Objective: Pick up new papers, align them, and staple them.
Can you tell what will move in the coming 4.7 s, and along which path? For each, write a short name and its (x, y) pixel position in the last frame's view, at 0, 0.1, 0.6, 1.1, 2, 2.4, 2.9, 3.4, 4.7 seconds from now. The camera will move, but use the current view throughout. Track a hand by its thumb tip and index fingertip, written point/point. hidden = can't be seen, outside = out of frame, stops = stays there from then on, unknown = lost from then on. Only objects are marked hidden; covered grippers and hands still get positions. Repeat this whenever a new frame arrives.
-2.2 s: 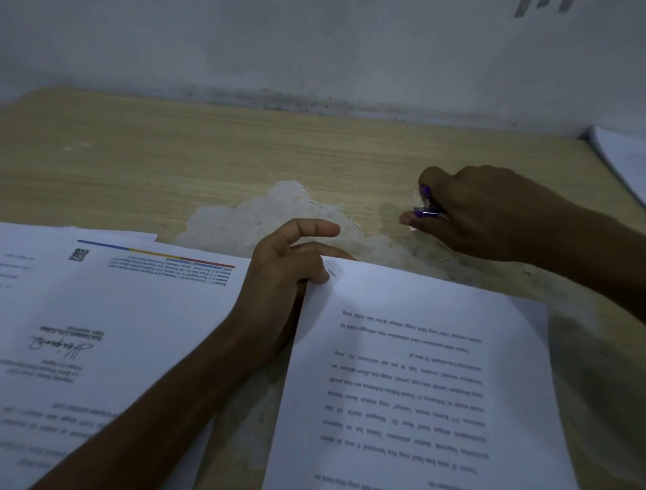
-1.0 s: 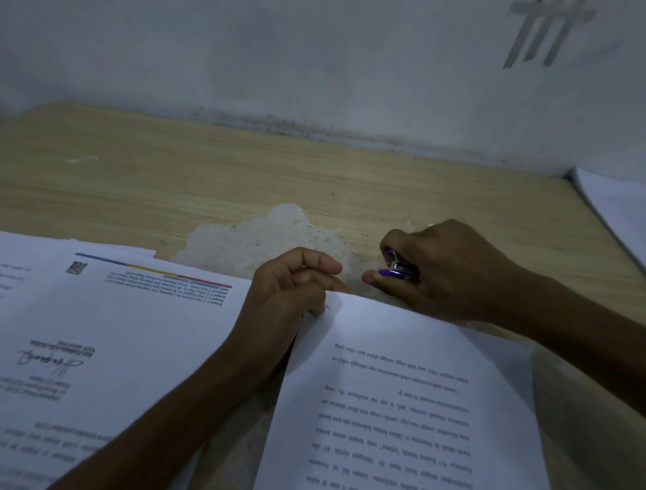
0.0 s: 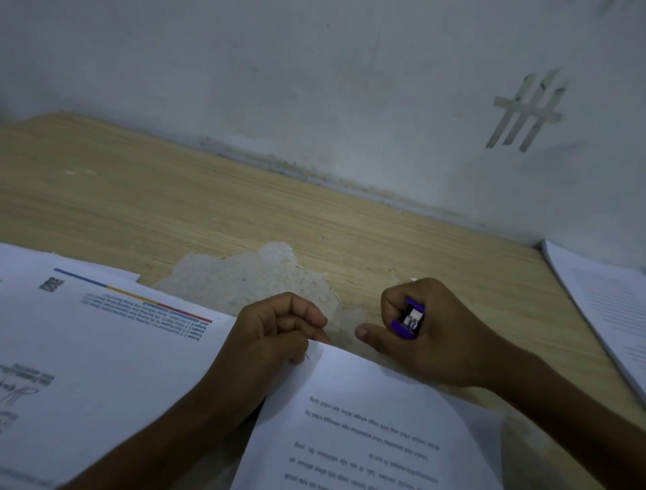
purple and silver stapler: (410, 319) (409, 320) (410, 315) (411, 297) (386, 325) (380, 339) (357, 348) hidden (371, 334)
set of plain printed text pages: (368, 445) (368, 443) (368, 440) (365, 454) (368, 459) (354, 450) (332, 456) (330, 463) (334, 484)
left hand: (300, 353)/(327, 331) (301, 352)/(328, 331) (305, 353)/(344, 329) (306, 357)/(342, 339) (337, 350)/(334, 310) (334, 339)/(337, 337) (331, 325)/(332, 338) (331, 323)/(334, 336) (341, 355)/(337, 327)
right hand: (353, 327)/(403, 338) (359, 319)/(402, 338) (362, 297)/(405, 327) (373, 325)/(389, 282) (359, 336)/(364, 328) (338, 382)/(368, 355) (307, 369)/(353, 352) (331, 322)/(359, 339) (356, 344)/(330, 337)

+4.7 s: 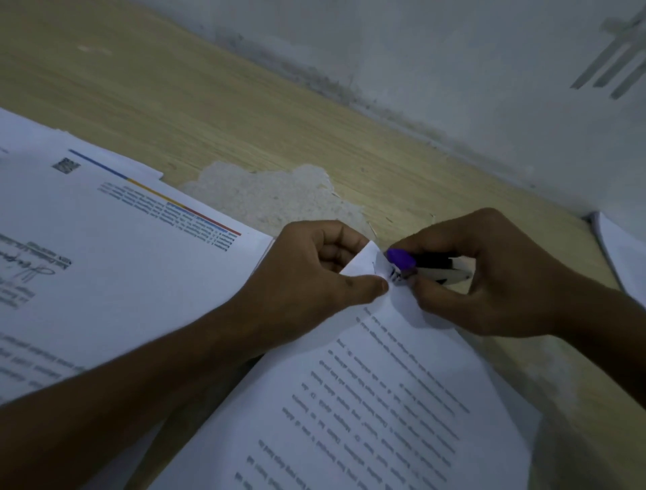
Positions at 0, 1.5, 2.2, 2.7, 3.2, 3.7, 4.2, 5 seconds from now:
purple and silver stapler: (424, 267) (416, 269) (409, 258) (465, 238) (493, 239) (462, 244) (450, 257) (491, 250)
set of plain printed text pages: (363, 409) (377, 412) (390, 414) (381, 408) (384, 409) (388, 411) (387, 412) (381, 415)
left hand: (382, 286)/(383, 256) (394, 284)/(405, 262) (383, 269)/(398, 258) (384, 262)/(383, 239) (381, 265)/(385, 258) (376, 264)/(383, 260) (375, 262)/(386, 255) (378, 263)/(386, 252)
right hand: (406, 275)/(374, 266) (416, 281)/(396, 261) (404, 272)/(387, 256) (461, 231)/(438, 201) (454, 250)/(454, 239) (434, 252)/(449, 230) (418, 260)/(436, 257) (457, 211)/(486, 253)

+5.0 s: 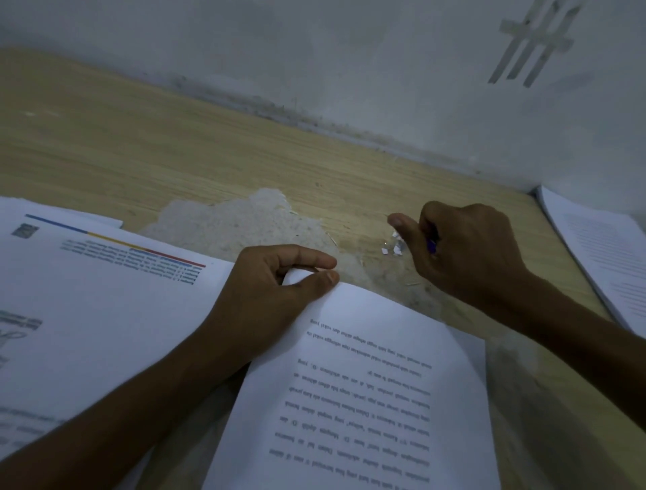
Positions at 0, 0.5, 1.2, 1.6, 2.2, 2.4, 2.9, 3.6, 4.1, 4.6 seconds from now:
purple and silver stapler: (431, 242) (415, 229) (425, 228) (403, 240) (395, 266) (386, 278) (375, 277) (376, 269) (379, 275) (401, 266)
left hand: (334, 271)/(339, 260) (335, 272)/(342, 259) (341, 275)/(344, 262) (330, 292)/(339, 243) (343, 291)/(347, 271) (342, 287)/(344, 266) (343, 290)/(341, 268) (341, 285)/(344, 265) (342, 284)/(342, 264) (333, 277)/(338, 264)
right hand: (394, 213)/(430, 245) (389, 241)/(386, 239) (394, 250)/(406, 255) (376, 248)/(370, 253) (375, 293)/(366, 265) (362, 307)/(350, 275) (342, 303)/(340, 282) (333, 292)/(350, 286) (344, 306)/(345, 285) (375, 291)/(357, 275)

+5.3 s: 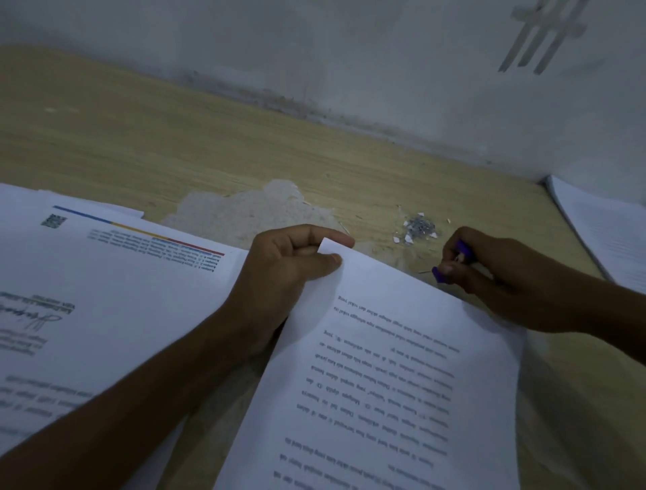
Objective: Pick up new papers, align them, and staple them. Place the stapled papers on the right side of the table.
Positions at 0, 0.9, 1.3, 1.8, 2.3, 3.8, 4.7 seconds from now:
purple and silver stapler: (458, 261) hidden hidden hidden (455, 291) stops
set of plain printed text pages: (378, 389) (611, 446) hidden hidden outside hidden hidden
set of papers with signed letterhead page: (86, 338) (86, 338) (86, 338) (86, 338) (86, 338) (86, 338) (21, 421)
left hand: (336, 256)/(353, 242) (351, 223)/(370, 221) (387, 119)/(399, 118) (472, 207)/(467, 199) (577, 206)/(578, 202) (468, 155)/(482, 132) (44, 257)/outside
right hand: (444, 260)/(446, 271) (536, 254)/(508, 225) (592, 319)/(564, 294) (617, 318)/(609, 295) outside (592, 204)/(601, 193) (181, 279)/(245, 251)

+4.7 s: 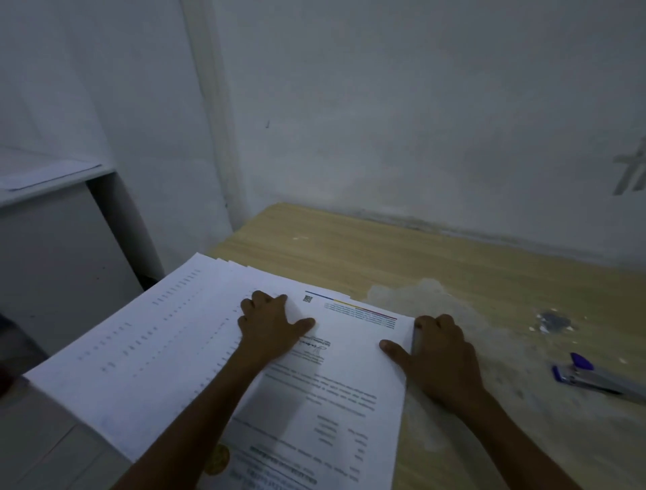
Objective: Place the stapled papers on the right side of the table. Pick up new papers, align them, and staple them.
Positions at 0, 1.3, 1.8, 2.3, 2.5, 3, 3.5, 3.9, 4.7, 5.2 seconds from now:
purple and silver stapler: (598, 377) (598, 377) (598, 377) (598, 377) (598, 377) (598, 377) (598, 377) (598, 377) (598, 377) (633, 342)
set of papers with signed letterhead page: (318, 399) (393, 359) (379, 408) (391, 378) (411, 350) (568, 272) (641, 338) (606, 408) (498, 390) (510, 376)
left hand: (312, 318)/(281, 293) (280, 290)/(279, 321) (298, 343)/(286, 375) (323, 320)/(304, 307) (343, 311)/(350, 305) (443, 276)/(434, 254) (485, 307)/(485, 300) (464, 310)/(468, 306) (432, 324)/(436, 325) (447, 323)/(454, 324)
right hand: (383, 338)/(413, 326) (446, 330)/(435, 340) (418, 378)/(419, 348) (445, 380)/(433, 332) (461, 370)/(463, 324) (590, 331)/(634, 298) (613, 370)/(633, 341) (592, 429)/(578, 388) (603, 374)/(615, 344) (617, 353)/(622, 346)

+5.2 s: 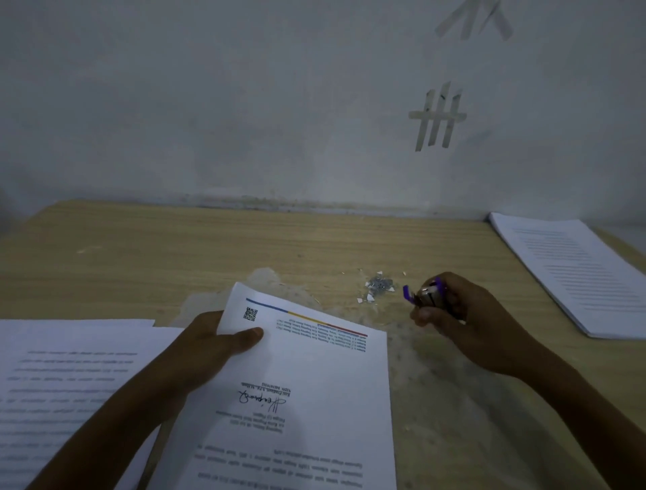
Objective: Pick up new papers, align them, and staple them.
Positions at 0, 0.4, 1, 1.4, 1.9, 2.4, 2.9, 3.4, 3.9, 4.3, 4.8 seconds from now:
purple and silver stapler: (430, 296) (419, 272) (402, 287) (414, 272) (416, 267) (413, 274) (410, 285) (384, 292) (332, 277) (331, 281) (324, 294)
set of papers with signed letterhead page: (288, 409) (336, 399) (346, 401) (346, 402) (346, 405) (343, 403) (343, 405) (346, 402) (345, 395) (341, 392) (346, 397)
left hand: (261, 329)/(271, 327) (310, 325)/(322, 322) (320, 328)/(331, 325) (319, 329)/(330, 326) (319, 330)/(329, 326) (318, 329)/(329, 326) (319, 330)/(328, 327) (318, 328)/(329, 322) (313, 317)/(327, 319) (310, 316)/(322, 329) (314, 315)/(311, 343)
right hand: (418, 312)/(421, 305) (407, 289)/(406, 277) (398, 307)/(398, 305) (388, 278)/(394, 285) (387, 280)/(402, 281) (383, 288)/(397, 284) (392, 282)/(384, 268) (374, 300)/(370, 291) (326, 268)/(306, 265) (322, 302)/(314, 291) (303, 321)/(302, 310)

